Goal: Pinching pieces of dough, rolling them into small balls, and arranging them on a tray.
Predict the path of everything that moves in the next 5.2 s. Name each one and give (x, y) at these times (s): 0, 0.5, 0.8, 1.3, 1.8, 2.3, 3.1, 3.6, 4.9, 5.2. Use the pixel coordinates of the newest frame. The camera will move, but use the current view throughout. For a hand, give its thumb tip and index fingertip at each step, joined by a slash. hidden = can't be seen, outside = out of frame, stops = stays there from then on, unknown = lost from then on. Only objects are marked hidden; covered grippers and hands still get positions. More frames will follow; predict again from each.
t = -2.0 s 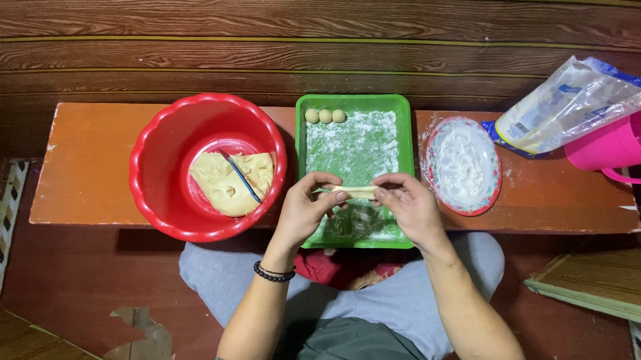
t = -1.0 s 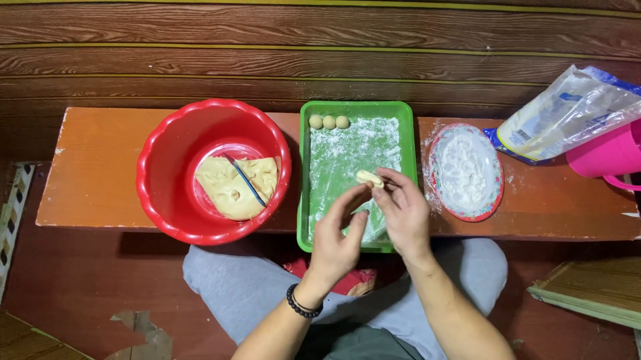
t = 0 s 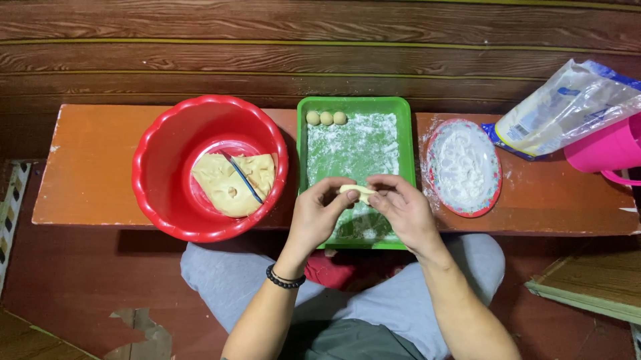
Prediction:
small piece of pale yellow dough: (359, 191) (361, 193) (361, 182) (355, 190) (358, 189) (356, 188) (357, 174) (357, 188) stops
left hand: (355, 194)/(354, 181) (340, 191)/(341, 184) (359, 197)/(356, 182) (359, 198)/(355, 183) (352, 196)/(352, 183) (348, 194)/(346, 181) (344, 193)/(346, 175) (359, 200)/(350, 173) (342, 189)/(343, 184) (351, 201)/(345, 185)
right hand: (368, 198)/(368, 180) (385, 191)/(384, 182) (365, 197)/(368, 180) (361, 195)/(362, 180) (357, 206)/(359, 180) (368, 194)/(366, 179) (373, 192)/(372, 172) (364, 199)/(364, 176) (368, 195)/(369, 180) (365, 194)/(369, 179)

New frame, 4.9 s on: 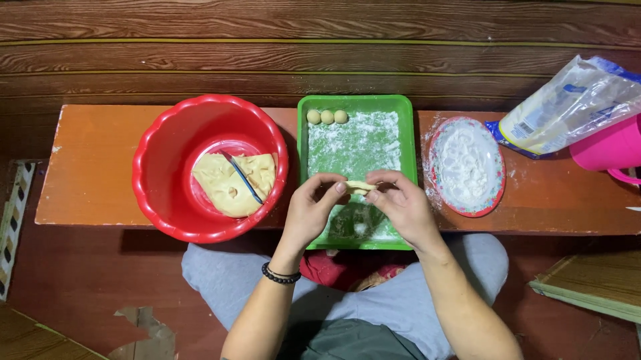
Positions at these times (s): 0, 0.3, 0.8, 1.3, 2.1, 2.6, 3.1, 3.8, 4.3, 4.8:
small piece of pale yellow dough: (360, 186) (358, 187) (357, 191) (362, 190) (355, 180) (356, 175) (351, 187) (355, 192) (355, 190) (356, 169)
left hand: (343, 186)/(343, 180) (351, 198)/(346, 181) (358, 196)/(353, 183) (351, 195)/(348, 180) (331, 184)/(327, 172) (349, 188)/(346, 175) (358, 194)/(344, 168) (347, 197)/(351, 185) (340, 192)/(345, 180) (347, 191)/(341, 167)
right hand: (369, 191)/(369, 177) (366, 191)/(370, 176) (364, 201)/(362, 183) (367, 194)/(366, 180) (380, 183)/(381, 167) (363, 188)/(365, 172) (361, 195)/(362, 178) (370, 194)/(371, 176) (371, 195)/(372, 177) (366, 192)/(375, 164)

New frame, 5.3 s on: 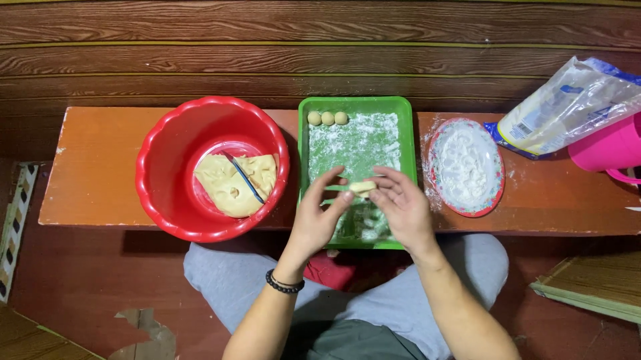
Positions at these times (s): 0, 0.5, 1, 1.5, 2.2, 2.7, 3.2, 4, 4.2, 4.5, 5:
left hand: (351, 194)/(342, 170) (353, 199)/(355, 187) (344, 194)/(345, 183) (337, 189)/(338, 172) (357, 194)/(353, 181) (355, 200)/(352, 185) (341, 193)/(336, 173) (356, 199)/(353, 185) (355, 204)/(353, 194) stops
right hand: (369, 196)/(375, 167) (364, 200)/(369, 175) (377, 190)/(377, 171) (370, 191)/(377, 164) (363, 202)/(367, 172) (369, 196)/(370, 181) (373, 196)/(371, 175) (358, 205)/(358, 184) (364, 201)/(362, 185) (371, 195)/(371, 177) (363, 202)/(361, 183)

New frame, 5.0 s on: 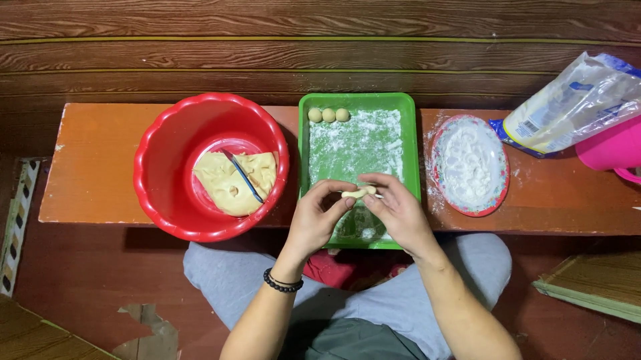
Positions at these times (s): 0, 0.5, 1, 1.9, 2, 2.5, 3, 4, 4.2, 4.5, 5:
small piece of pale yellow dough: (359, 192) (358, 194) (357, 191) (366, 181) (371, 178) (355, 197) (360, 196) (377, 177) hidden hidden hidden
left hand: (352, 200)/(352, 188) (353, 199)/(352, 187) (346, 196)/(346, 179) (363, 200)/(360, 180) (362, 206)/(367, 184) (357, 196)/(354, 186) (351, 199)/(350, 186) (352, 204)/(348, 181) (332, 174)/(334, 159) (342, 184)/(351, 164) (334, 185)/(352, 159)
right hand: (364, 199)/(362, 180) (360, 208)/(359, 187) (372, 194)/(370, 175) (362, 195)/(369, 176) (372, 192)/(378, 174) (360, 212)/(368, 179) (373, 203)/(373, 184) (378, 189)/(395, 162) (340, 217)/(333, 195) (330, 206)/(337, 150) (327, 211)/(327, 161)

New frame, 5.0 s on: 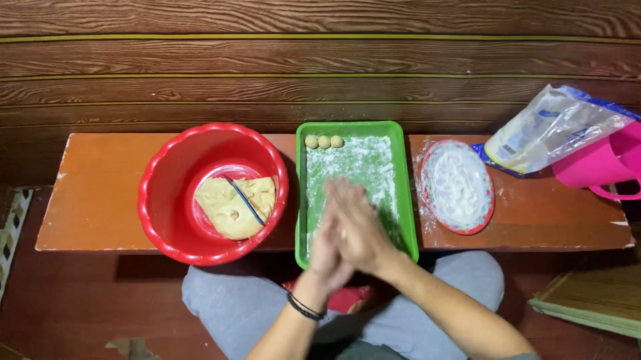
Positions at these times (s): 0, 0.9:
left hand: (333, 205)/(348, 181) (344, 220)/(386, 217)
right hand: (328, 226)/(326, 182) (322, 251)/(322, 201)

